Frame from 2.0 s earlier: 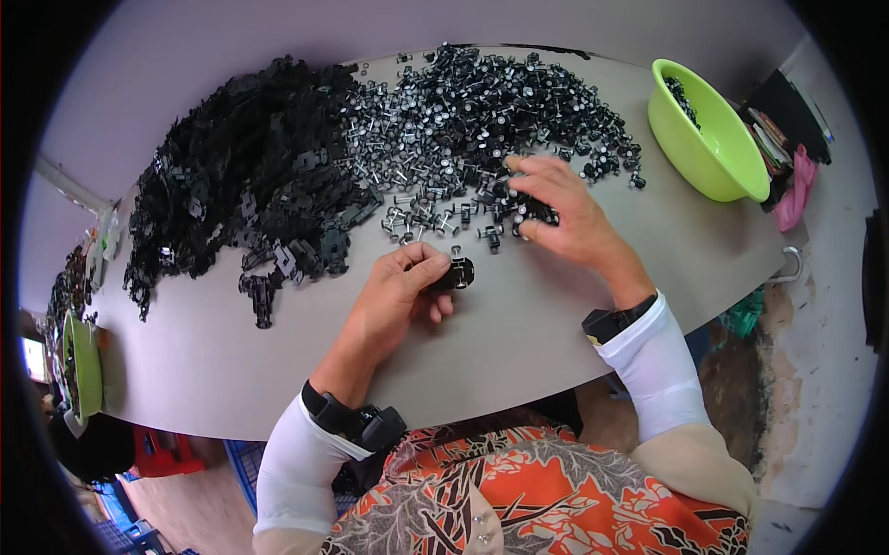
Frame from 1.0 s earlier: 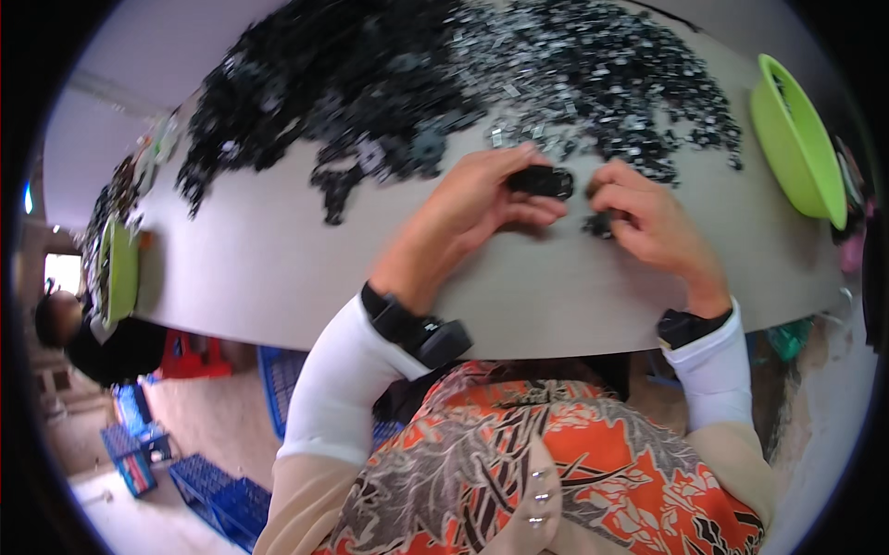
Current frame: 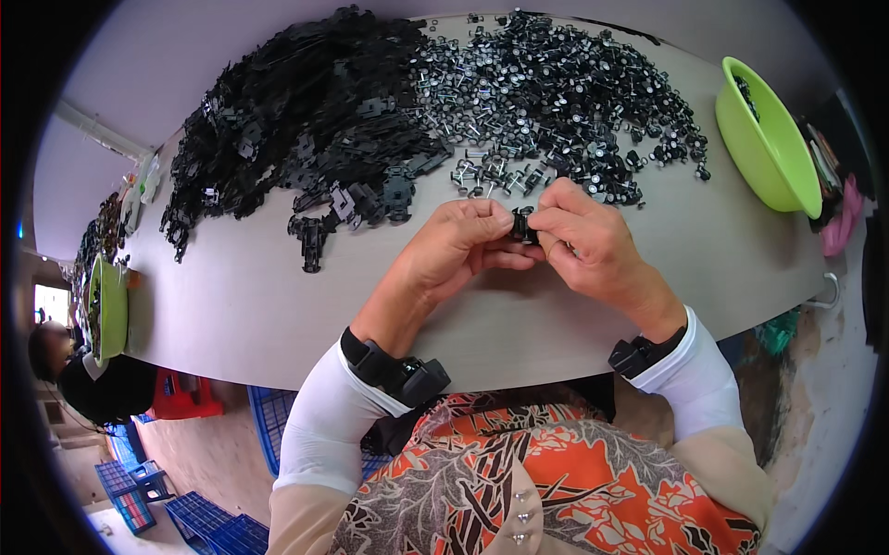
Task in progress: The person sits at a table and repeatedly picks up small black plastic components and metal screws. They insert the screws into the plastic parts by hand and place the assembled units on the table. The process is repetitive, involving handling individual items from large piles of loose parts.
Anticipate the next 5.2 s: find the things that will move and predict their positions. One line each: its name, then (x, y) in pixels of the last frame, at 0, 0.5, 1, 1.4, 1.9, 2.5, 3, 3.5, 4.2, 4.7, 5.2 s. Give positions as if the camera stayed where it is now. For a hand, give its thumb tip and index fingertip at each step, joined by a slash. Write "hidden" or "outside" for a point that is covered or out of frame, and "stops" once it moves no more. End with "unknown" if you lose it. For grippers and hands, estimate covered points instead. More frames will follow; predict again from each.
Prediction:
black plastic chassis plate: (517, 226) (522, 238) (412, 315) hidden hidden hidden hidden hidden hidden hidden hidden
small black wheel clip: (526, 226) (530, 240) (442, 322) hidden hidden hidden hidden hidden hidden hidden hidden
black plastic chassis plate: hidden hidden (397, 194) (397, 194) (399, 171) (456, 170) (505, 211) (511, 230) (507, 228) (514, 234) (517, 234)
small black wheel clip: hidden hidden hidden hidden hidden hidden hidden hidden (564, 232) (541, 231) (525, 233)
left hand: (505, 210)/(510, 228) (519, 237)/(521, 236) (409, 328)/(392, 315) (295, 417)/(289, 412) (409, 190)/(384, 179) (467, 144)/(472, 149) (499, 180)/(511, 196) (504, 199)/(512, 216) (505, 206)/(510, 219) (492, 187)/(522, 218) (511, 214)/(526, 226)
right hand: (550, 233)/(538, 225) (539, 246)/(524, 229) (575, 196)/(571, 180) (532, 237)/(524, 222) (537, 240)/(533, 222) (540, 234)/(533, 208) (531, 229)/(529, 196) (517, 249)/(525, 215) (578, 204)/(572, 197) (557, 232)/(546, 228) (544, 235)/(533, 228)

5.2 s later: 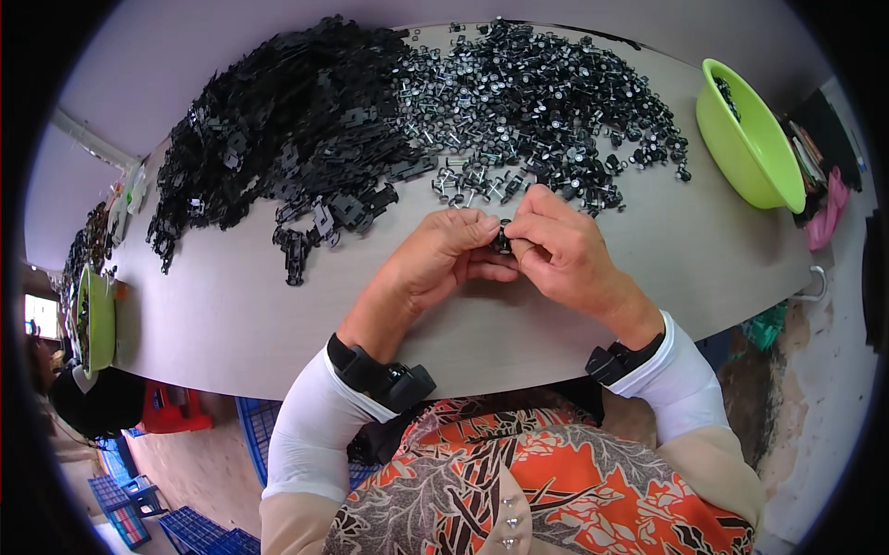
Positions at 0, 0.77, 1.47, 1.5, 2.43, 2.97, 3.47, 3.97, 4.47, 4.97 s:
black plastic chassis plate: (497, 240) (364, 315) hidden hidden hidden hidden hidden hidden hidden hidden
small black wheel clip: (506, 239) (393, 317) hidden hidden hidden hidden hidden hidden hidden hidden
black plastic chassis plate: hidden hidden hidden hidden hidden hidden hidden hidden (396, 177) (463, 200)
black plastic chassis plate: hidden hidden hidden hidden hidden hidden hidden hidden (392, 226) (426, 203)
left hand: (491, 220)/(506, 232) (370, 317)/(356, 314) (80, 301)/(98, 305) (79, 277)/(93, 285) (231, 163)/(250, 170) (191, 193)/(215, 199) (299, 160)/(320, 175) (374, 195)/(369, 181) (398, 176)/(392, 173) (449, 202)/(464, 184)
right hand: (524, 240)/(513, 233) (505, 256)/(489, 225) (403, 402)/(388, 400) (397, 410)/(380, 404) (390, 447)/(360, 404) (384, 413)/(359, 393) (398, 409)/(365, 387) (533, 188)/(520, 174) (492, 201)/(487, 182) (498, 220)/(494, 184)

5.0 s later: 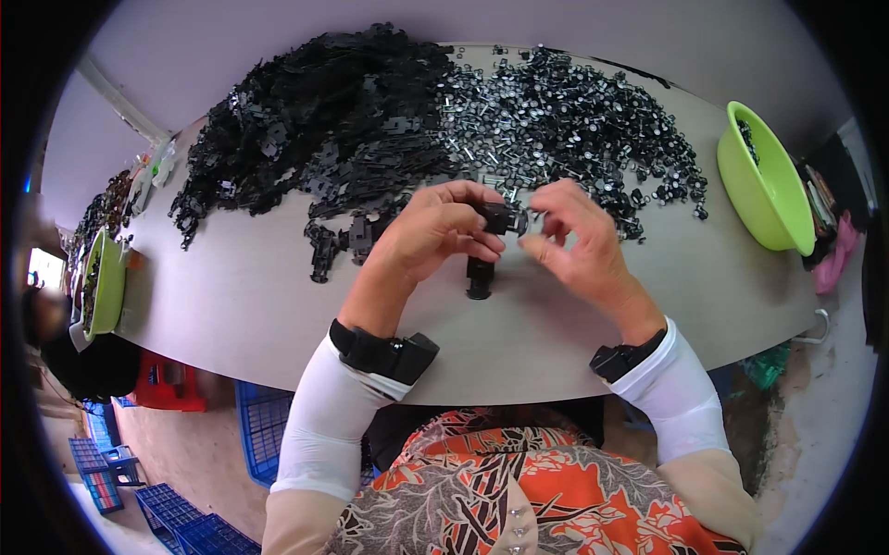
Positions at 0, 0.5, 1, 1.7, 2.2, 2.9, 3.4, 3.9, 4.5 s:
black plastic chassis plate: (497, 218) (523, 248) (528, 271) (587, 316) (533, 267) (518, 253) (537, 266) (539, 238) (546, 254)
metal axle with wheels: (529, 223) (542, 247) (539, 276) (594, 326) (542, 261) (507, 238) (523, 231) (541, 224) hidden
small black wheel clip: hidden hidden hidden (607, 255) (593, 282) (584, 288) (576, 253) (537, 282) (560, 254)
left hand: (484, 218)/(498, 203) (527, 240)/(525, 243) (525, 244)/(530, 260) (567, 322)/(583, 297) (529, 290)/(532, 261) (538, 264)/(529, 228) (532, 243)/(532, 232) (536, 232)/(551, 237) (541, 254)/(552, 257)
right hand: (528, 240)/(529, 206) (542, 265)/(544, 220) (535, 289)/(537, 254) (605, 262)/(601, 246) (595, 276)/(592, 261) (593, 288)/(587, 276) (584, 260)/(580, 251) (546, 290)/(546, 279) (571, 260)/(566, 252)

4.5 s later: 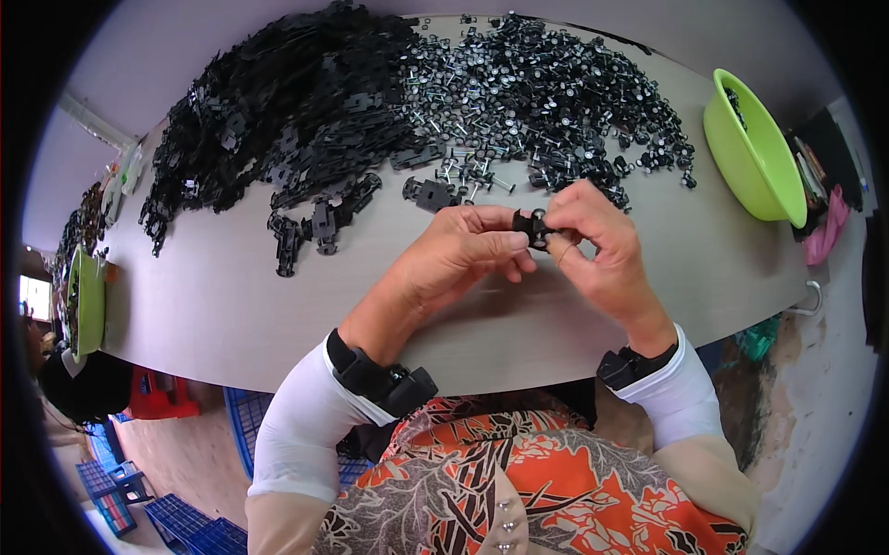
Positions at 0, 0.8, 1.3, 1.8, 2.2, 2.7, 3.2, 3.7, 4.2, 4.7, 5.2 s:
black plastic chassis plate: (525, 229) (521, 237) (330, 371) hidden hidden hidden hidden hidden hidden hidden hidden
small black wheel clip: (540, 229) (535, 242) (354, 381) hidden hidden hidden hidden hidden hidden hidden hidden
black plastic chassis plate: (431, 194) (431, 194) (431, 194) (431, 194) (427, 195) (471, 215) (488, 229) (496, 247) (493, 249) (499, 252) (501, 246)
metal axle with wheels: hidden hidden hidden (515, 207) (510, 211) (508, 204) (513, 221) (514, 245) (507, 249) (513, 253) (521, 247)
small black wheel clip: hidden hidden hidden hidden hidden hidden hidden hidden (583, 191) (576, 260) (560, 241)
left hand: (519, 229)/(533, 232) (527, 243)/(521, 250) (334, 377)/(323, 364) (387, 263)/(386, 236) (429, 206)/(425, 180) (462, 240)/(467, 155) (478, 241)/(490, 192) (490, 234)/(496, 238) (494, 239)/(496, 241) (495, 241)/(504, 238) (490, 210)/(507, 232)
right hand: (554, 235)/(548, 227) (539, 253)/(524, 233) (531, 205)/(519, 191) (517, 226)/(511, 199) (518, 228)/(510, 200) (507, 224)/(502, 181) (513, 242)/(508, 195) (519, 260)/(513, 230) (592, 211)/(591, 195) (582, 257)/(582, 248) (570, 247)/(564, 241)

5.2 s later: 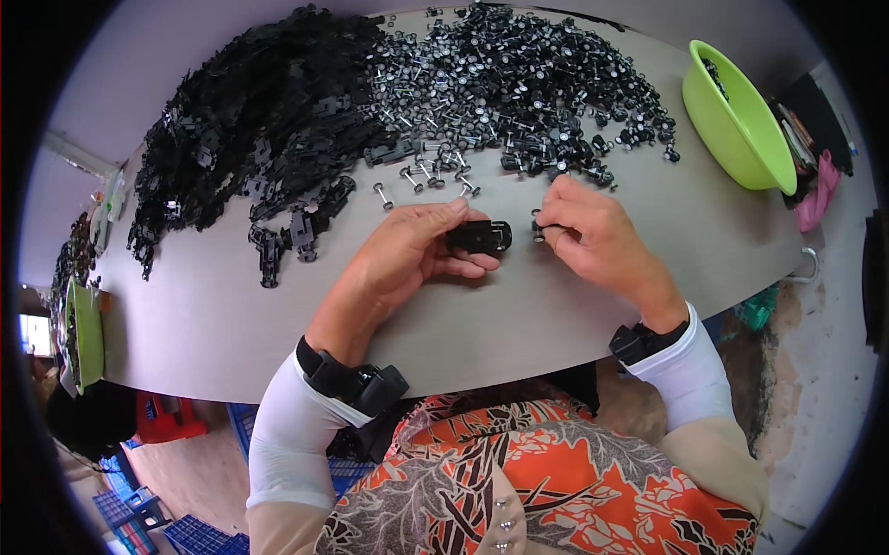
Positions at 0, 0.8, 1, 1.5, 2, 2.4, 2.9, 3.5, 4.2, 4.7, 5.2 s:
black plastic chassis plate: (479, 237) (478, 242) (478, 237) (307, 382) hidden hidden hidden hidden hidden hidden hidden
small black wheel clip: (540, 226) (485, 240) (490, 235) (331, 389) hidden hidden hidden hidden hidden hidden hidden
black plastic chassis plate: (303, 234) (303, 234) (303, 234) (303, 234) (294, 228) (331, 208) (399, 188) (433, 215) (449, 226) (446, 236) (479, 226)
metal axle with wheels: hidden (464, 195) (464, 195) (464, 195) (472, 185) (486, 226) (479, 222) (468, 223) (462, 225) (462, 242) (494, 220)
black plastic chassis plate: hidden hidden hidden hidden hidden (335, 226) (391, 228) stops
left hand: (464, 202)/(486, 222) (471, 223)/(483, 241) (477, 226)/(478, 237) (310, 386)/(292, 378) (302, 243)/(289, 233) (341, 224)/(336, 200) (383, 173)/(382, 179) (439, 236)/(438, 214) (436, 197)/(445, 213) (435, 208)/(448, 223) (458, 215)/(469, 235)
right hand: (551, 232)/(544, 226) (508, 245)/(495, 244) (500, 244)/(479, 228) (500, 203)/(496, 178) (477, 203)/(470, 175) (487, 237)/(479, 208) (485, 237)/(480, 211) (470, 247)/(459, 210) (469, 242)/(461, 206) (469, 256)/(467, 241) (499, 233)/(509, 201)

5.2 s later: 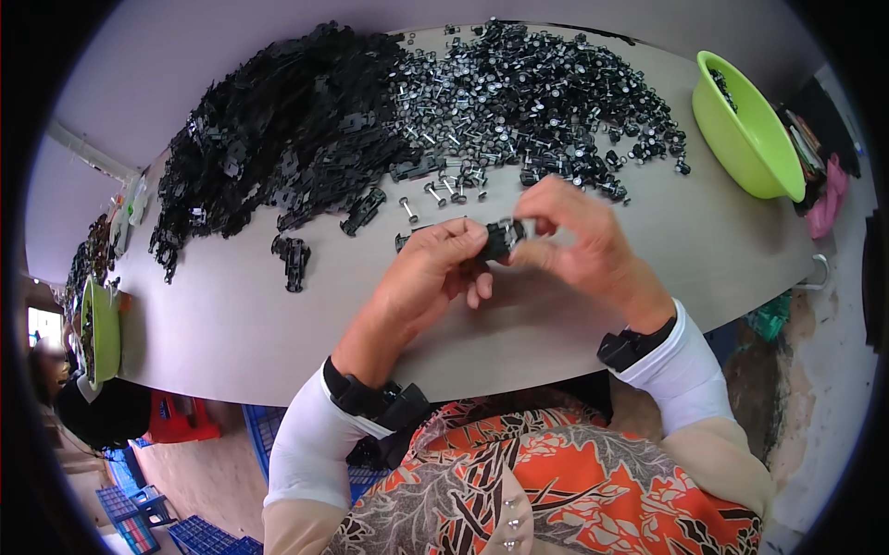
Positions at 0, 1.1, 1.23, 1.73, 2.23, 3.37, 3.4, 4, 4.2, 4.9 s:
black plastic chassis plate: (500, 239) (540, 255) (529, 258) (512, 247) (506, 258) (506, 253) (507, 254) (469, 285) (378, 350) hidden
metal axle with wheels: (514, 233) (544, 239) (542, 247) (526, 243) (524, 260) hidden hidden hidden hidden hidden
black plastic chassis plate: (406, 240) (406, 240) (406, 240) (406, 240) (406, 240) (406, 240) (406, 240) (406, 240) (406, 240) (429, 244)
small black wheel clip: hidden hidden (570, 190) (572, 218) hidden (514, 253) (515, 254) (487, 289) (402, 352) hidden
metal axle with wheels: (475, 223) (475, 223) (475, 223) (475, 223) (475, 223) (475, 223) (475, 223) (475, 223) (475, 223) (496, 232)
left hand: (480, 228)/(490, 247) (536, 261)/(537, 251) (524, 267)/(525, 258) (501, 253)/(504, 249) (498, 254)/(503, 242) (497, 234)/(509, 247) (498, 235)/(508, 249) (478, 281)/(459, 278) (383, 347)/(367, 341) (419, 239)/(411, 230)
right hand: (519, 246)/(528, 216) (559, 243)/(549, 208) (582, 206)/(580, 187) (585, 222)/(579, 207) (577, 232)/(580, 217) (532, 256)/(527, 254) (533, 257)/(528, 255) (501, 288)/(482, 270) (518, 236)/(506, 222) (504, 245)/(489, 226)

